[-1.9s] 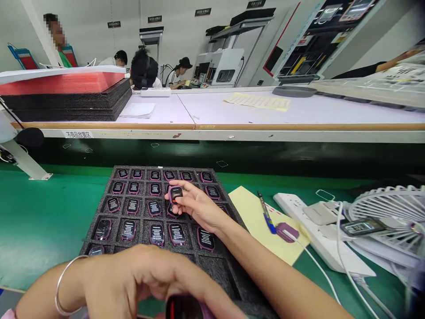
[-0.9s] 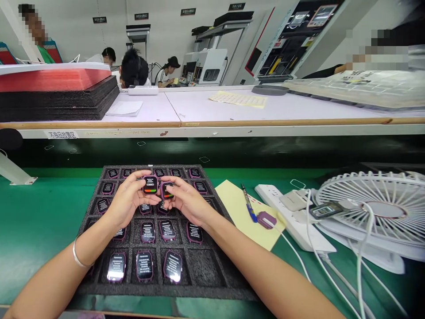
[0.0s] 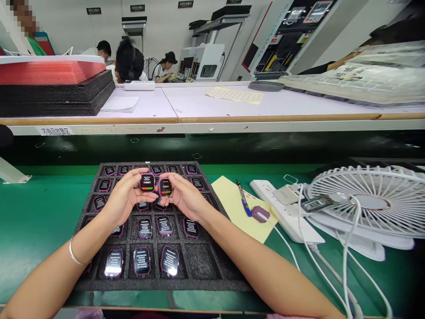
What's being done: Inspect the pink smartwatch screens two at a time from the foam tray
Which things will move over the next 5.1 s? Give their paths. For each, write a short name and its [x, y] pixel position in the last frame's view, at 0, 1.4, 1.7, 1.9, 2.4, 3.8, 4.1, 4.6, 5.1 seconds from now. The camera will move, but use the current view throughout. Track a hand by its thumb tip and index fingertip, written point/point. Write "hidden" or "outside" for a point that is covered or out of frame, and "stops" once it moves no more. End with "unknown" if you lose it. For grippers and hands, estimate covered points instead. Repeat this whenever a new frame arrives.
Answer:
pink smartwatch: [147, 183] hidden [136, 184] [148, 179] [148, 180] [148, 180] [140, 153] [135, 54] outside
pink smartwatch: [165, 186] [165, 185] [165, 185] [165, 183] [164, 183] [163, 181] [170, 157] [184, 45] hidden
right hand: [166, 174]/[160, 177] [165, 173]/[160, 177] [166, 174]/[160, 177] [164, 187]/[160, 173] [163, 192]/[160, 173] [167, 176]/[160, 172] [175, 144]/[164, 142] outside/[183, 3] unknown

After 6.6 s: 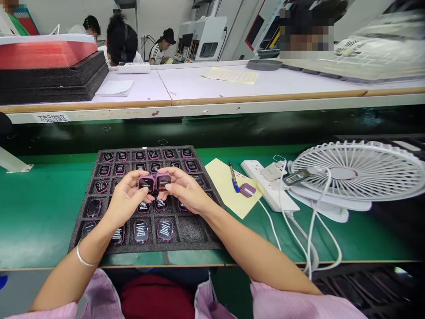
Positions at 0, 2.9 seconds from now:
pink smartwatch: [163, 182] [225, 163]
right hand: [163, 187]/[158, 173] [204, 174]/[189, 151]

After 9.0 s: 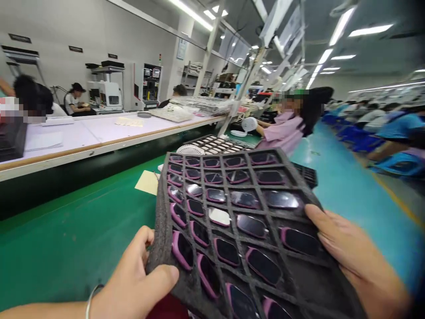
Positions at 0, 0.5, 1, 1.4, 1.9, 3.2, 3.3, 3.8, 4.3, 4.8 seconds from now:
black foam tray of watches: [239, 226] [110, 231] [116, 237] [120, 241] [121, 231] stops
pink smartwatch: hidden hidden [46, 211] [46, 211] [48, 209] [76, 132] [77, 129] [74, 118] [86, 115] [84, 116]
pink smartwatch: hidden hidden [65, 201] [65, 201] [69, 203] [77, 107] [79, 105] [74, 91] [91, 104] [89, 106]
left hand: [177, 267]/[167, 254] [42, 216]/[41, 217] unknown

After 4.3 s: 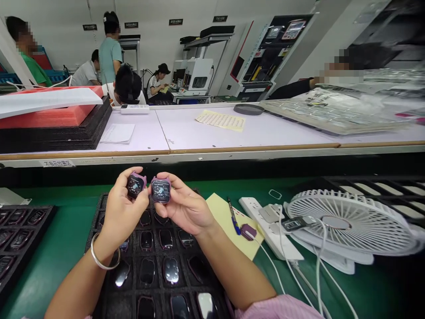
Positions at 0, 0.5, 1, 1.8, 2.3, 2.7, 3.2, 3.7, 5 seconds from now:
pink smartwatch: hidden hidden hidden hidden [121, 187] [124, 184] [140, 178] [144, 183] [147, 184]
left hand: [149, 188]/[142, 169] [149, 188]/[142, 170] [149, 187]/[142, 170] [149, 188]/[142, 171] [151, 189]/[143, 171] [151, 183]/[141, 168] [146, 173]/[145, 166] [150, 185]/[148, 172] [151, 190]/[150, 172]
right hand: [169, 189]/[156, 177] [171, 184]/[159, 172] [169, 186]/[159, 175] [170, 187]/[162, 174] [171, 188]/[162, 175] [168, 181]/[159, 169] [167, 178]/[159, 169] [165, 187]/[160, 172] [162, 191]/[161, 172]

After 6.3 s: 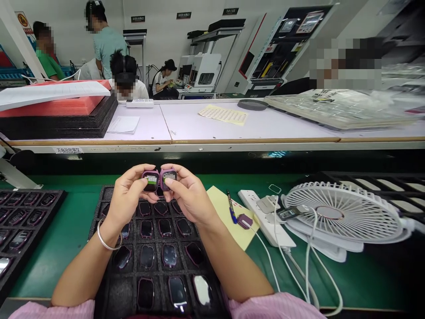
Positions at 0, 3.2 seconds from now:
pink smartwatch: [151, 181] [144, 191]
pink smartwatch: [169, 180] [193, 199]
left hand: [148, 178]/[153, 168] [154, 196]/[149, 167]
right hand: [163, 178]/[161, 168] [192, 199]/[169, 175]

